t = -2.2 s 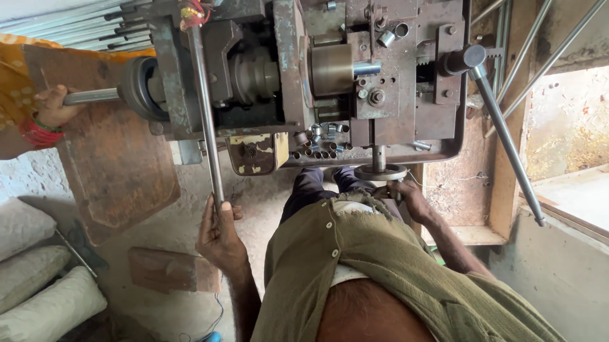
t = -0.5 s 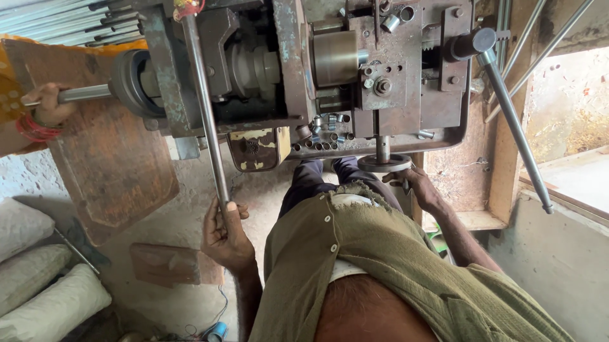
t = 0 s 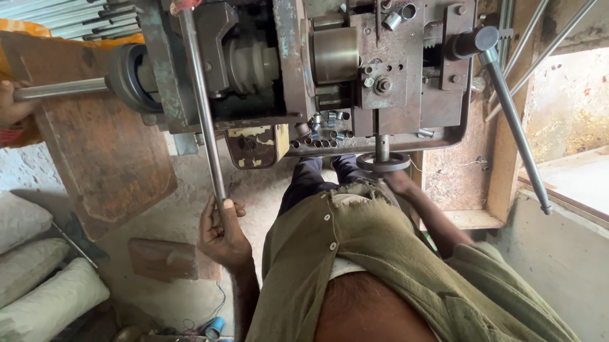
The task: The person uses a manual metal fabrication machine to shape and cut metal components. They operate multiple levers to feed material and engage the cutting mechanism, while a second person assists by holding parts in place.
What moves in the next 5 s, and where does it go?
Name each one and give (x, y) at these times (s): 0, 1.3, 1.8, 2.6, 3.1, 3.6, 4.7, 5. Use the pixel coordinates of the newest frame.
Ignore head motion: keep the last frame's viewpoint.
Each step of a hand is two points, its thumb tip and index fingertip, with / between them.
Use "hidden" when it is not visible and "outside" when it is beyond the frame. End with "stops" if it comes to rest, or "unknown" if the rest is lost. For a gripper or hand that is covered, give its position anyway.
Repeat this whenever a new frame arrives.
long steel lever with red thread: (205, 110) (203, 111) (215, 107) (218, 115) (219, 113) (219, 111) (216, 110) (198, 118)
short steel tube: hidden hidden (467, 161) (418, 21) (567, 40) (461, 37) hidden hidden
left hand: (227, 203)/(218, 192) (227, 209)/(219, 200) (236, 198)/(226, 190) (238, 199)/(227, 193) (239, 198)/(226, 191) (239, 197)/(226, 190) (223, 208)/(224, 201) (178, 220)/(194, 214)
right hand: (375, 162)/(362, 162) (412, 142)/(414, 131) (462, 168)/(467, 170) (445, 34)/(441, 38) (544, 77)/(515, 69) (461, 61)/(453, 66) (406, 172)/(400, 162) (376, 169)/(371, 162)

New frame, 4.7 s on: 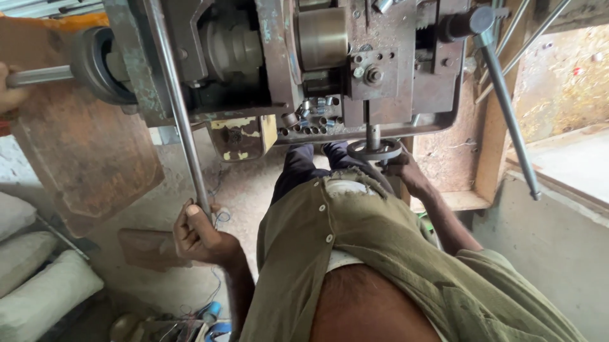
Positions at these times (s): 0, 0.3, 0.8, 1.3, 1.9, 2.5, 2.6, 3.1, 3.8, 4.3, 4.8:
long steel lever with red thread: (179, 105) (163, 113) (141, 115) (132, 108) (131, 108) (129, 108) (135, 111) stops
left hand: (191, 209)/(194, 201) (144, 222)/(163, 215) (82, 230)/(81, 215) (86, 214)/(48, 225) (61, 231)/(52, 214) (76, 223)/(48, 222) (55, 234)/(56, 213) (55, 231)/(63, 218) stops
right hand: (387, 164)/(381, 153) (357, 161)/(353, 154) (350, 158)/(343, 153) (342, 163)/(337, 159) (374, 177)/(368, 177) (390, 169)/(386, 175) (386, 159)/(385, 162) (375, 172)/(370, 170) (411, 153)/(390, 170) (415, 149)/(394, 173) (415, 148)/(392, 170)

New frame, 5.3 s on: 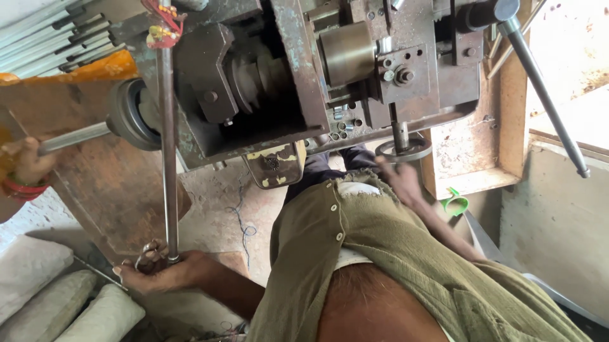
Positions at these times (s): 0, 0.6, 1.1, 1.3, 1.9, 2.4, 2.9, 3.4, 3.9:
left hand: (147, 256)/(119, 264) (154, 247)/(127, 264) (166, 245)/(138, 262) (141, 258)/(112, 263) (138, 267)/(118, 259) (130, 275)/(120, 256) (136, 272)/(117, 259) (155, 245)/(125, 267) (155, 247)/(126, 266)
right hand: (379, 157)/(386, 154) (396, 146)/(395, 141) (377, 152)/(380, 149) (392, 162)/(388, 155) (437, 142)/(413, 144) (447, 132)/(424, 159) (381, 157)/(377, 165) (383, 159)/(374, 155) (376, 163)/(375, 156)

